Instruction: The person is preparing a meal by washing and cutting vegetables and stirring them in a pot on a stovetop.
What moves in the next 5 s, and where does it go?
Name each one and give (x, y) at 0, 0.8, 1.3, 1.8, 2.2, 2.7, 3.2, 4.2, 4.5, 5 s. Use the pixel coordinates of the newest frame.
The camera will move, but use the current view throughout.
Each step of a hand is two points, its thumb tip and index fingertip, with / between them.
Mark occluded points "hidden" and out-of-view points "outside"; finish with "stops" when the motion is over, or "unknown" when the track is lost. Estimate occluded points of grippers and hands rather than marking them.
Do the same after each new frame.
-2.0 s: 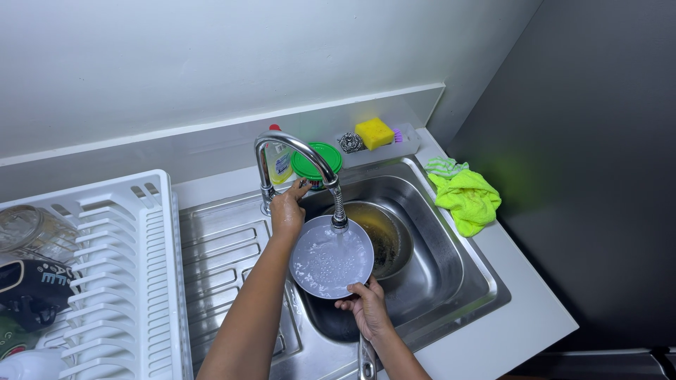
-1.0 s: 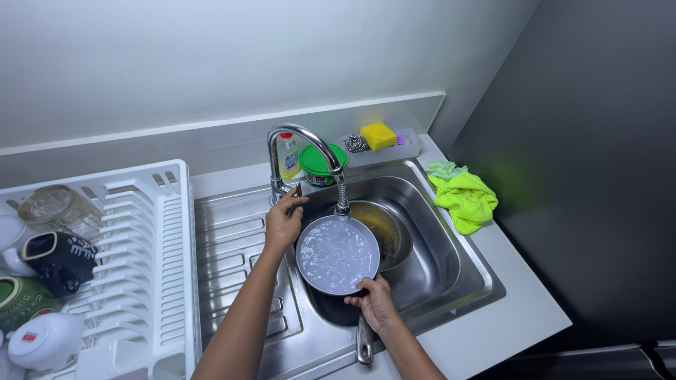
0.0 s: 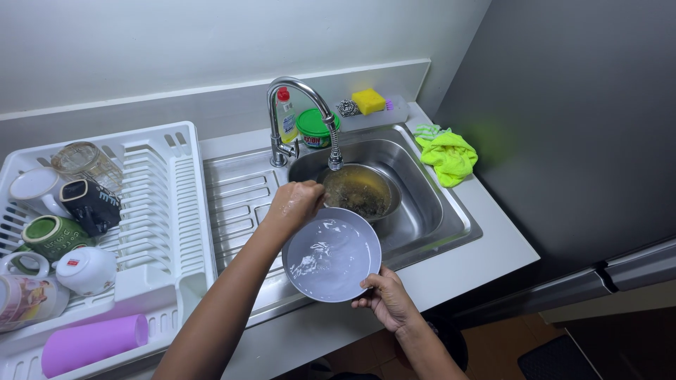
lavender-gray bowl: (332, 254) (210, 242) outside outside outside outside outside outside (3, 209) (334, 237)
left hand: (325, 198)/(318, 198) (126, 264)/(122, 245) outside outside outside outside outside outside outside (273, 296)/(277, 275)
right hand: (365, 281)/(360, 267) (249, 270)/(243, 260) outside outside outside outside outside outside (46, 243)/(53, 250) (355, 267)/(375, 225)

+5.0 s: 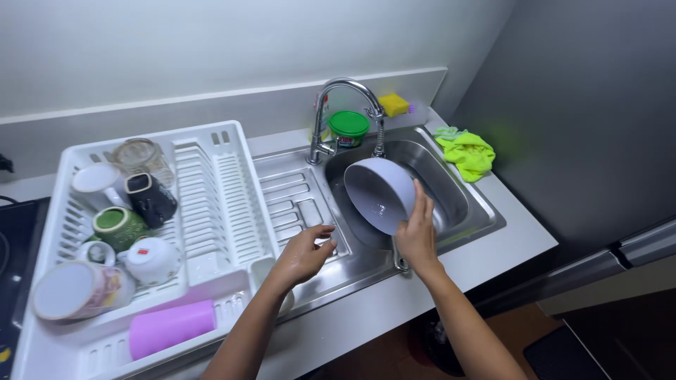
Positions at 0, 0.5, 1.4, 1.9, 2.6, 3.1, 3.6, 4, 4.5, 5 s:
lavender-gray bowl: (380, 195) (354, 203) (320, 212) (320, 212) (320, 212) (320, 212) (320, 212) (320, 212) (320, 212) hidden
left hand: (335, 242)/(332, 228) (347, 238)/(330, 223) (162, 342)/(153, 325) outside outside outside outside outside outside outside
right hand: (402, 218)/(420, 179) (377, 226)/(381, 204) (272, 284)/(284, 242) outside outside outside outside outside outside outside

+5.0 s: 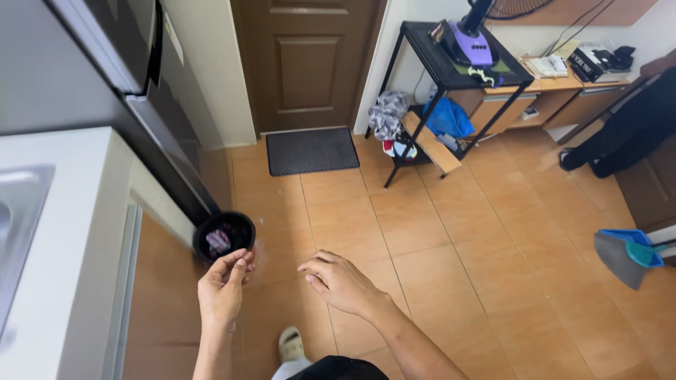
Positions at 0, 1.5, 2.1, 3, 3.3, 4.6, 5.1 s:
lower refrigerator door: (180, 142) (177, 104) (201, 87) (249, 64) (249, 64) (249, 64) (230, 69)
plastic-wrapped cabbage: hidden hidden hidden hidden hidden (214, 123) (264, 98)
left hand: (241, 260)/(244, 252) (147, 95)/(147, 105) (211, 97)/(220, 96) (212, 107)/(214, 107) (158, 149)/(156, 152) (218, 125)/(214, 124) (266, 94)/(250, 106)
right hand: (308, 279)/(303, 274) (153, 104)/(157, 94) (219, 67)/(225, 66) (248, 69)/(236, 61) (206, 97)/(195, 90) (245, 83)/(231, 75) (311, 77)/(302, 83)

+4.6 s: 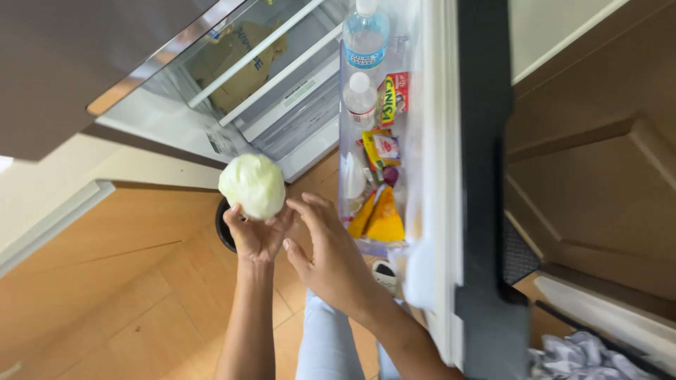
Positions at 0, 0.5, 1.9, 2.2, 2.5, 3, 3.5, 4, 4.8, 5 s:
lower refrigerator door: (444, 179) (419, 138) hidden hidden hidden hidden hidden hidden hidden hidden
plastic-wrapped cabbage: (252, 186) (252, 273) outside outside outside outside outside outside outside outside
left hand: (234, 206)/(264, 179) (187, 378)/(220, 296) outside outside outside outside outside outside outside outside
right hand: (289, 243)/(295, 199) outside/(384, 348) outside outside outside outside outside outside outside outside

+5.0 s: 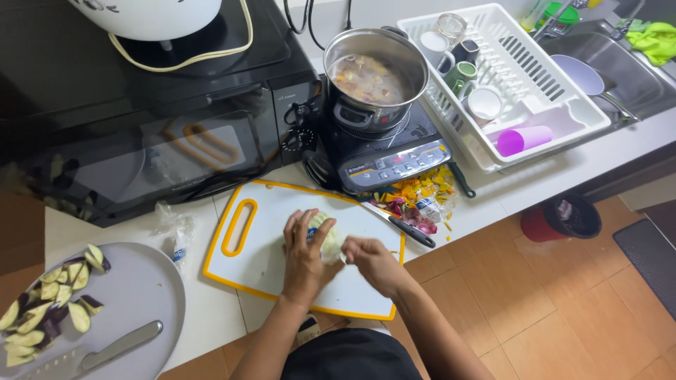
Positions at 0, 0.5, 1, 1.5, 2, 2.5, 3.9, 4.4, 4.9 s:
plastic-wrapped cabbage: (323, 237) (298, 223) (306, 209) stops
wooden cabinet door: hidden hidden hidden hidden (371, 277) (356, 301) (332, 332) (319, 328) (319, 328)
left hand: (340, 262)/(334, 221) (339, 244)/(313, 197) (366, 325)/(364, 323) (363, 295)/(358, 289) (358, 284)/(360, 278) (417, 307)/(416, 302) outside/(353, 367) (357, 312)/(348, 303) (354, 302)/(347, 299)
right hand: (344, 243)/(345, 259) (388, 289)/(381, 284) (428, 286)/(425, 281) (401, 285)/(394, 280) (400, 268)/(391, 266) (422, 309)/(406, 307) (352, 296)/(349, 296) (339, 258)/(338, 248) (332, 260)/(331, 251)

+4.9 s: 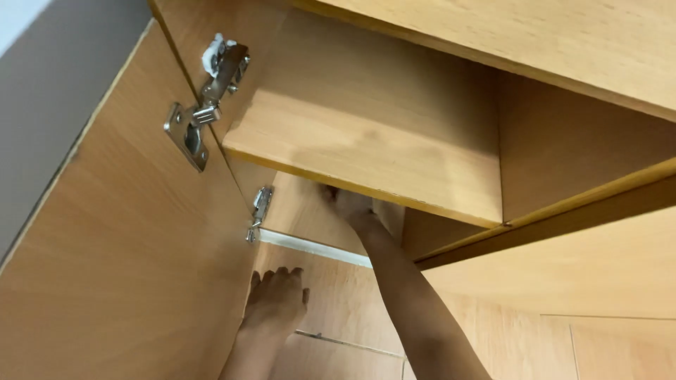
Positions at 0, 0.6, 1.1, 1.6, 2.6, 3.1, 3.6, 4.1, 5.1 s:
wooden cabinet door: (111, 232) (111, 232) outside (262, 272) hidden hidden hidden hidden hidden
glass pot lid with black knob: (344, 195) (332, 219) (397, 345) hidden hidden hidden hidden hidden hidden
left hand: (305, 294)/(296, 280) (316, 316)/(312, 278) unknown
right hand: (326, 206)/(335, 192) (321, 223)/(329, 200) (440, 299)/(415, 276) unknown

